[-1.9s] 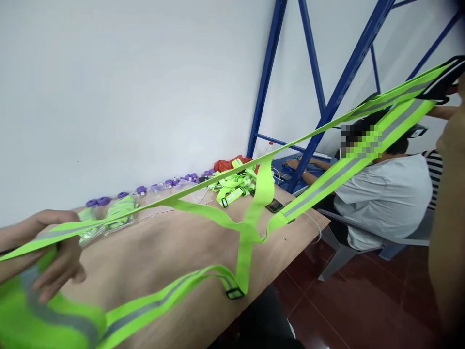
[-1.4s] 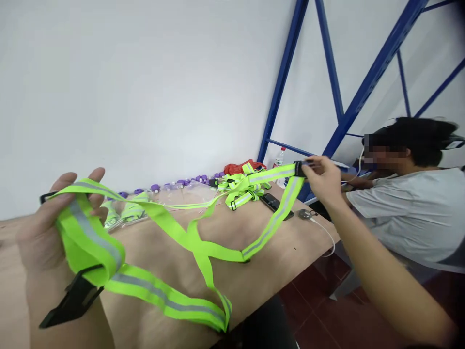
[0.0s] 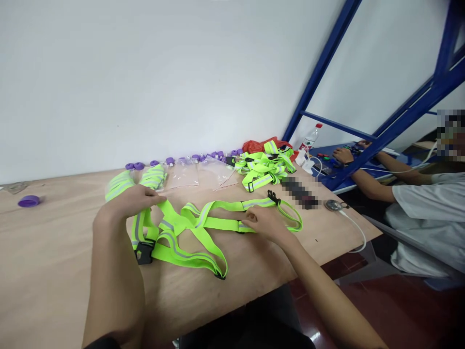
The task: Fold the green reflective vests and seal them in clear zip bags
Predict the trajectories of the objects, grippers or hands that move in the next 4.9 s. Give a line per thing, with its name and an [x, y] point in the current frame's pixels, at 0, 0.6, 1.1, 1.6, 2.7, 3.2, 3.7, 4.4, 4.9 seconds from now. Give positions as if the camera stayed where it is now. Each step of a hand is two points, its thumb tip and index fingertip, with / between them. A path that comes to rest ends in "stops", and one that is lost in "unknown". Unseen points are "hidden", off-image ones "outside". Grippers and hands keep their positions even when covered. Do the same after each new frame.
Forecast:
green reflective strap vest: [190, 223] [196, 223] [219, 231] [274, 222] [272, 183] [259, 177] [232, 199] [248, 216] [243, 197]
left hand: [169, 198]/[160, 207] [217, 189]/[216, 191] [245, 204]/[244, 202] [213, 143]/[200, 139] [75, 128]/[81, 115] [117, 211]/[127, 182] [133, 241]/[135, 241] [211, 185]/[218, 172] [172, 161]/[179, 156]
right hand: [247, 217]/[249, 218] [236, 230]/[234, 221] [268, 236]/[255, 231] [323, 205]/[323, 202] [342, 121]/[339, 113] [312, 74]/[305, 79] [221, 157]/[209, 144] [234, 180]/[217, 162] [246, 171]/[237, 166]

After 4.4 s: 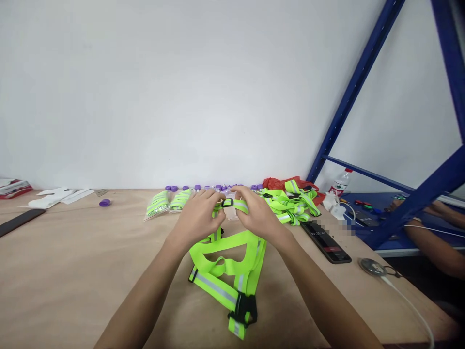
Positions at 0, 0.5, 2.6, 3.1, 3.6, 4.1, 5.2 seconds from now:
green reflective strap vest: [248, 242] [247, 225] [226, 197] [248, 198] [246, 204] [240, 211] [231, 197]
left hand: [222, 209]/[229, 200] [198, 188]/[204, 185] [144, 184]/[142, 194] [167, 188]/[171, 197] [173, 188]/[173, 182] [163, 183]/[173, 179] unknown
right hand: [241, 209]/[228, 192] [254, 204]/[247, 199] [288, 193]/[293, 185] [313, 183]/[322, 189] [305, 186]/[321, 190] [298, 193]/[287, 181] [353, 206]/[359, 193]

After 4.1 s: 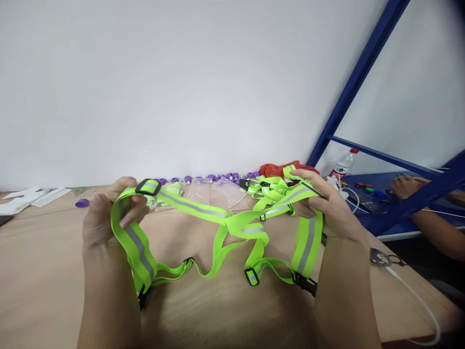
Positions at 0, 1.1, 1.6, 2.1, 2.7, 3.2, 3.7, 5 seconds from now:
green reflective strap vest: [227, 223] [214, 204] [222, 193] [218, 225] [220, 235] [216, 238] [215, 241] [221, 217]
right hand: [305, 193]/[289, 174] [412, 231]/[421, 207] [305, 236]/[295, 188] [239, 203]/[239, 193] [274, 296]/[257, 253] [268, 284]/[256, 257] [279, 257]/[270, 242] [274, 213]/[269, 208]

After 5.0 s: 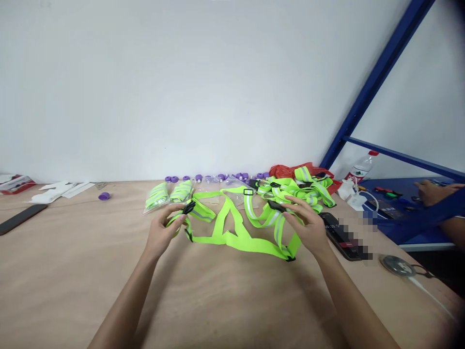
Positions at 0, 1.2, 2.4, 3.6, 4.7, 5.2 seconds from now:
green reflective strap vest: [232, 213] [229, 228] [229, 226] [225, 227] [228, 232] [231, 239]
right hand: [285, 212]/[281, 206] [323, 223]/[324, 214] [252, 238]/[247, 233] [247, 242]/[243, 238] [239, 252]/[236, 239] [293, 272]/[290, 247]

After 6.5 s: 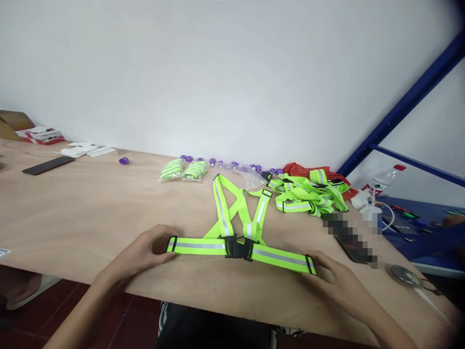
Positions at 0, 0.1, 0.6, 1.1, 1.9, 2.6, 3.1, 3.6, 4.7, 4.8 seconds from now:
green reflective strap vest: [240, 230] [239, 230] [242, 235] [240, 237] [240, 239] [239, 242] [239, 242] [240, 242] [236, 251] [236, 251]
left hand: [175, 251]/[184, 236] [176, 252]/[184, 236] [168, 254]/[175, 242] [166, 269]/[177, 249] [252, 319]/[262, 282] [243, 320]/[262, 288] [249, 327]/[264, 290] [250, 324]/[262, 291] [249, 321]/[258, 290] [246, 318]/[259, 290]
right hand: [303, 270]/[298, 254] [302, 271]/[298, 257] [312, 278]/[302, 265] [306, 292]/[294, 268] [266, 232]/[257, 222] [255, 222]/[253, 210] [253, 218]/[252, 206] [252, 210]/[255, 201] [217, 238]/[215, 225] [215, 240]/[216, 226]

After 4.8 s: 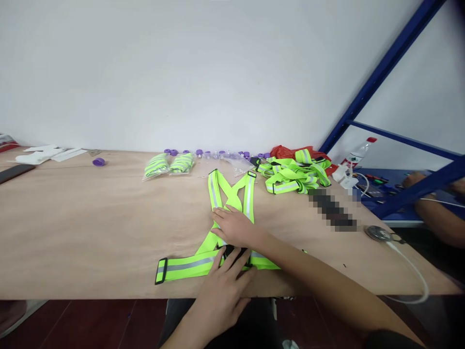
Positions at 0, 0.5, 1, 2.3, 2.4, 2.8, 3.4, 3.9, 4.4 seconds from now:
green reflective strap vest: [232, 238] [232, 235] [236, 232] [234, 227] [235, 227] [235, 227] [235, 234] stops
left hand: [248, 297]/[257, 269] [245, 291]/[258, 270] [251, 289]/[256, 268] [254, 272]/[254, 270] [254, 271]/[255, 268] [256, 270]/[258, 268] [158, 283]/[165, 264] [166, 315]/[164, 279] [182, 299]/[172, 265]
right hand: [211, 230]/[210, 216] [212, 226]/[211, 213] [214, 209]/[215, 209] [212, 170]/[206, 168] [211, 172]/[206, 170] [213, 174]/[207, 168] [337, 278]/[334, 271] [309, 293]/[306, 265] [300, 281]/[297, 258]

